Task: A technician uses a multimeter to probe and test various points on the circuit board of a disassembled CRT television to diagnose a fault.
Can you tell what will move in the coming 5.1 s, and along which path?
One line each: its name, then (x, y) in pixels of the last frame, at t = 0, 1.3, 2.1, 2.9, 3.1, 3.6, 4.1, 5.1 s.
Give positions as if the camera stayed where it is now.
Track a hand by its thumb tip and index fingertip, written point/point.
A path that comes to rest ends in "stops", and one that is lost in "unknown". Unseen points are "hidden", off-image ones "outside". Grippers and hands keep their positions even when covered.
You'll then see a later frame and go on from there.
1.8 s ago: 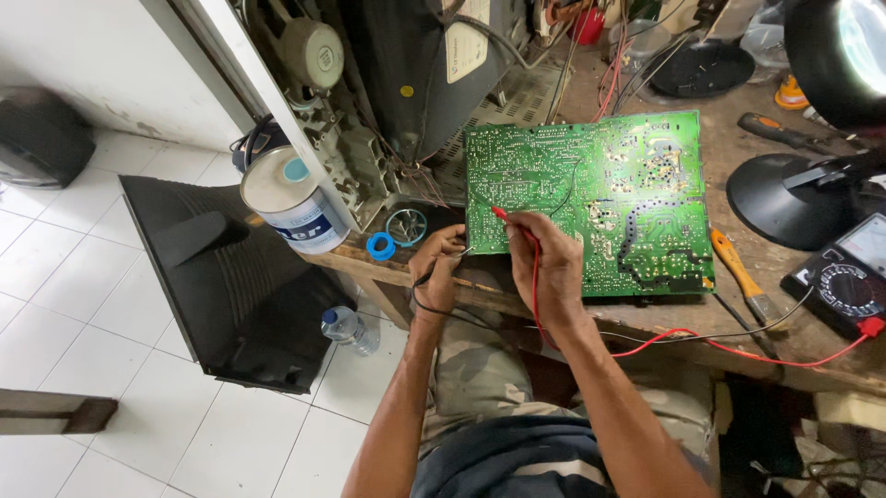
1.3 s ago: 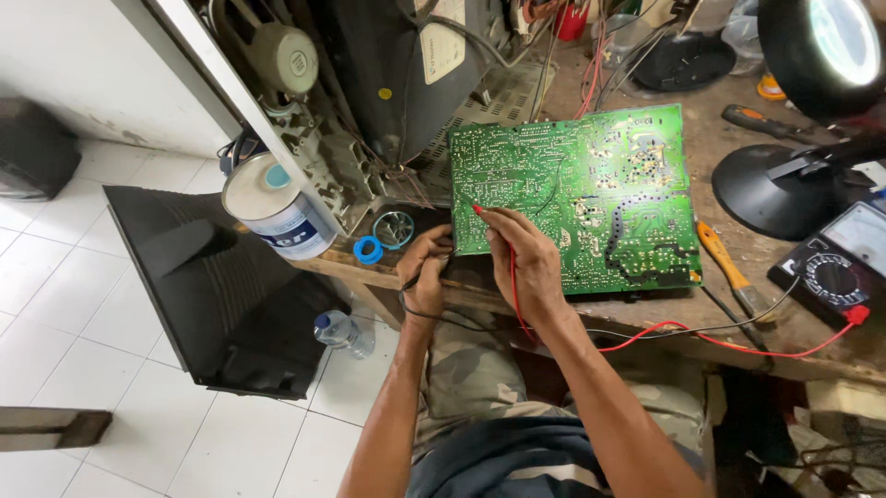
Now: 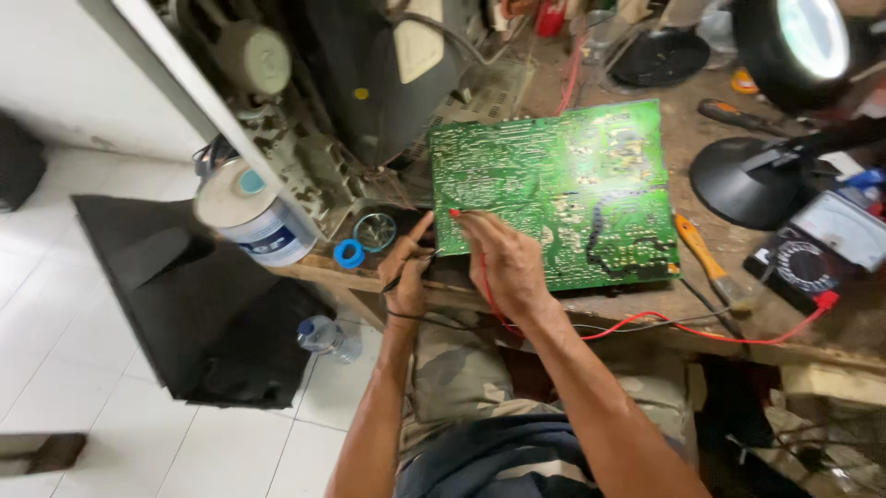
red multimeter probe: (468, 225) (456, 228) (456, 227) (456, 227) (459, 226) (631, 227) (604, 245) (589, 239)
right hand: (465, 231)/(451, 221) (472, 259)/(446, 232) (469, 266)/(447, 230) (473, 263)/(448, 231) (475, 256)/(452, 229) (618, 224)/(617, 212) (592, 237)/(593, 227) (584, 233)/(577, 229)

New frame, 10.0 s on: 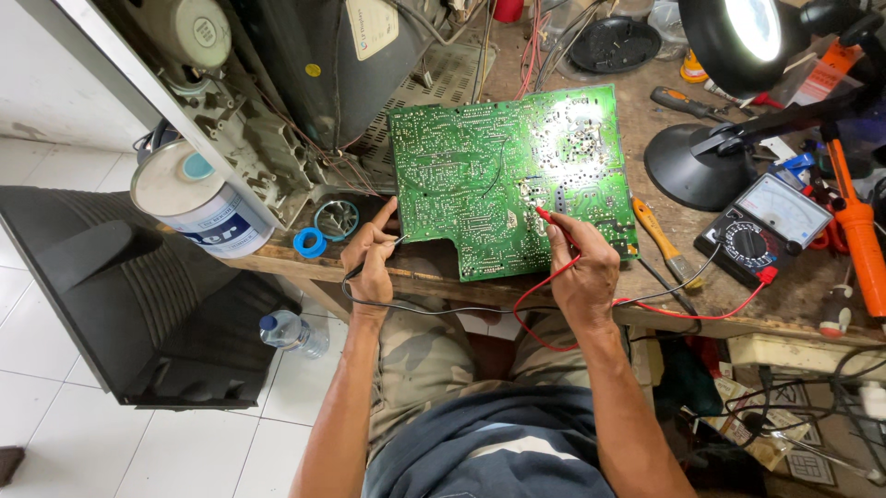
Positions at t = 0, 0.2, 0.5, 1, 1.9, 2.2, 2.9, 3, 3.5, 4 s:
red multimeter probe: (556, 228) (558, 229) (561, 227) (565, 232) (560, 233) (572, 230) (559, 227) (554, 226) (559, 229) (572, 246)
right hand: (552, 224)/(550, 216) (552, 223)/(550, 215) (559, 221)/(555, 215) (559, 224)/(557, 219) (554, 225)/(553, 220) (574, 221)/(569, 214) (550, 225)/(550, 212) (547, 225)/(547, 213) (551, 228)/(550, 214) (564, 237)/(562, 228)

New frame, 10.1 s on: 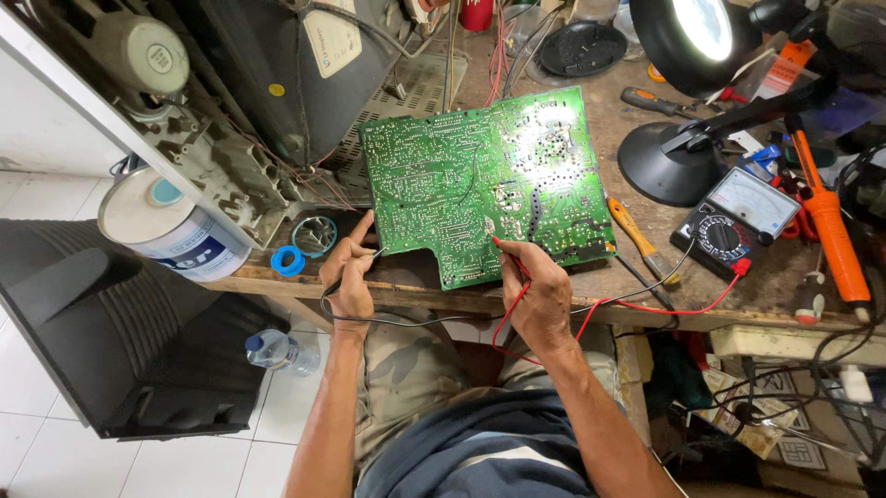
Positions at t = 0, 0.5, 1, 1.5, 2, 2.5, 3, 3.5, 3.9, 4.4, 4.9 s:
left hand: (367, 260)/(374, 264) (368, 259)/(376, 263) (368, 261)/(376, 265) (367, 260)/(373, 226) (368, 260)/(378, 256) (367, 260)/(380, 250) (367, 260)/(381, 248) (367, 260)/(379, 257) (368, 260)/(378, 240) (367, 259)/(376, 233) (369, 259)/(375, 224)

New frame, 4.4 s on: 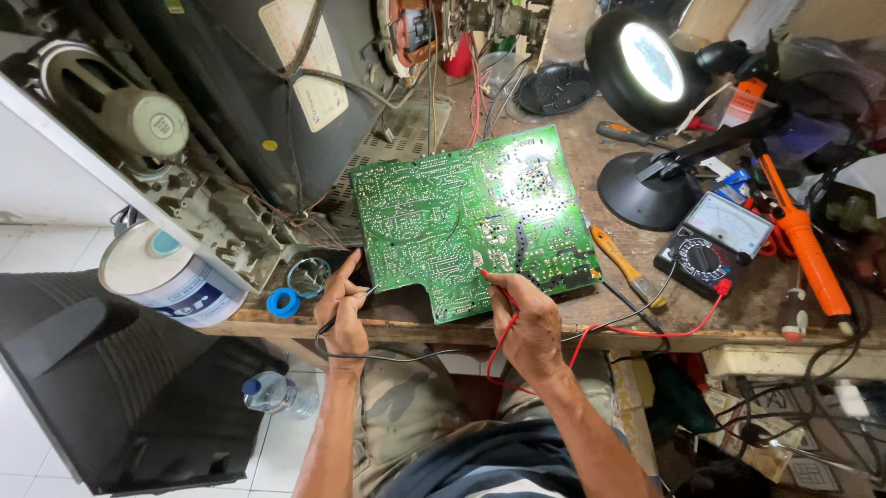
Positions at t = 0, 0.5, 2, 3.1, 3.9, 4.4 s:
left hand: (361, 297)/(368, 272) (362, 297)/(367, 263) (363, 296)/(361, 254) stops

